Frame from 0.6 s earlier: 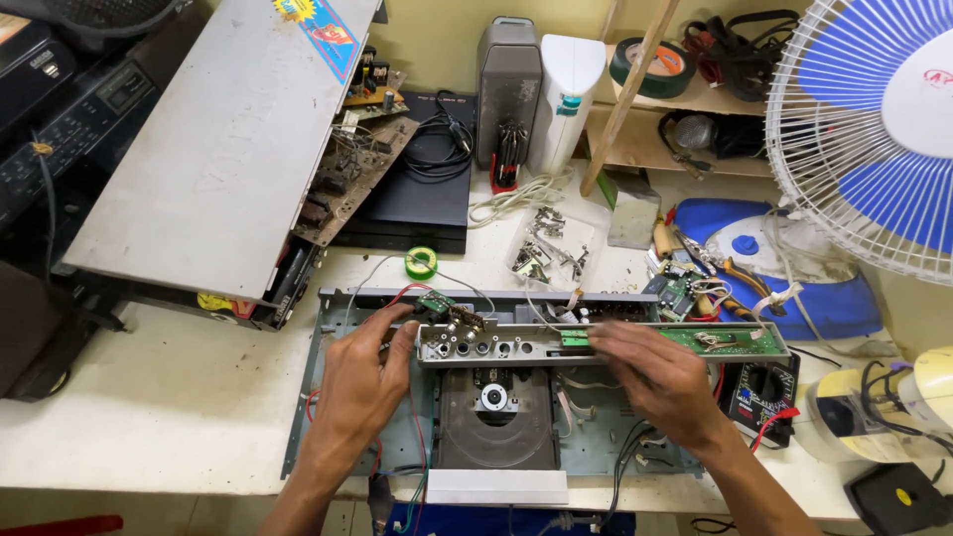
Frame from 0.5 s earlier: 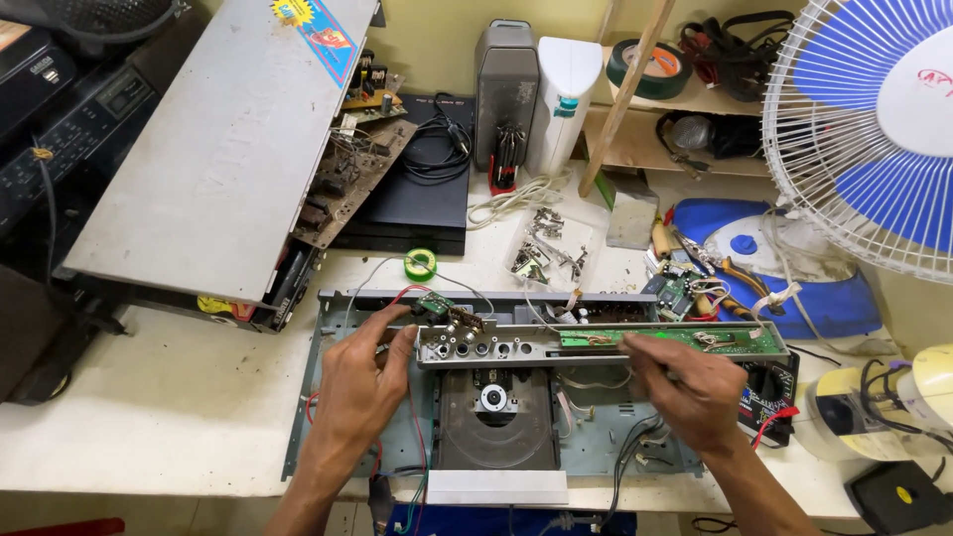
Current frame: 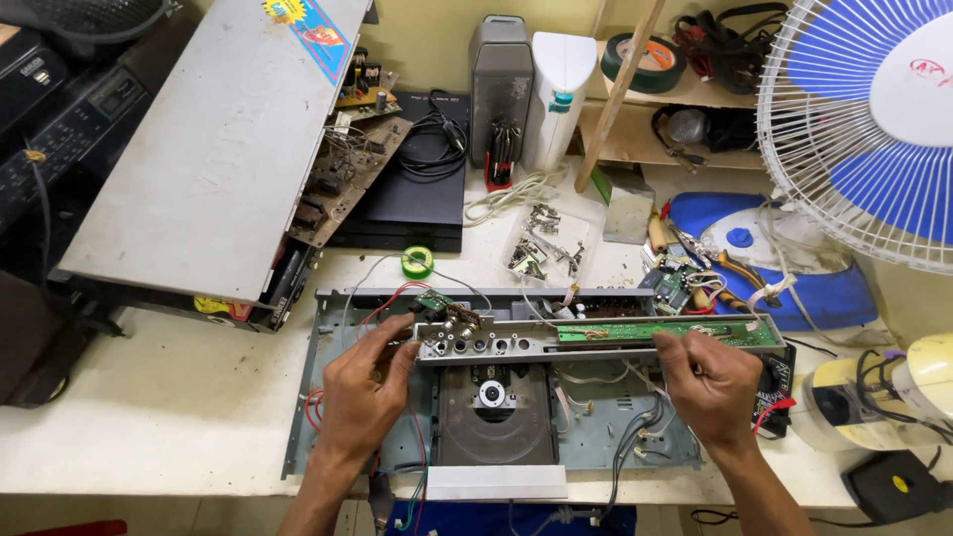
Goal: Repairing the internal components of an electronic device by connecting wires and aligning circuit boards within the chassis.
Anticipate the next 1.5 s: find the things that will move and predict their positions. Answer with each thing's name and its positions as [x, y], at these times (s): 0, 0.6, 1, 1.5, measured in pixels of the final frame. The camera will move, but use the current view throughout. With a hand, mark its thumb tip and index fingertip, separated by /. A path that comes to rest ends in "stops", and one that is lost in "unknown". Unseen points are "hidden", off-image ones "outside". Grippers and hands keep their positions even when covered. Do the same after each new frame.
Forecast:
right hand: [664, 340]/[683, 387] [649, 345]/[655, 329] [646, 345]/[648, 323] [751, 342]/[751, 334]

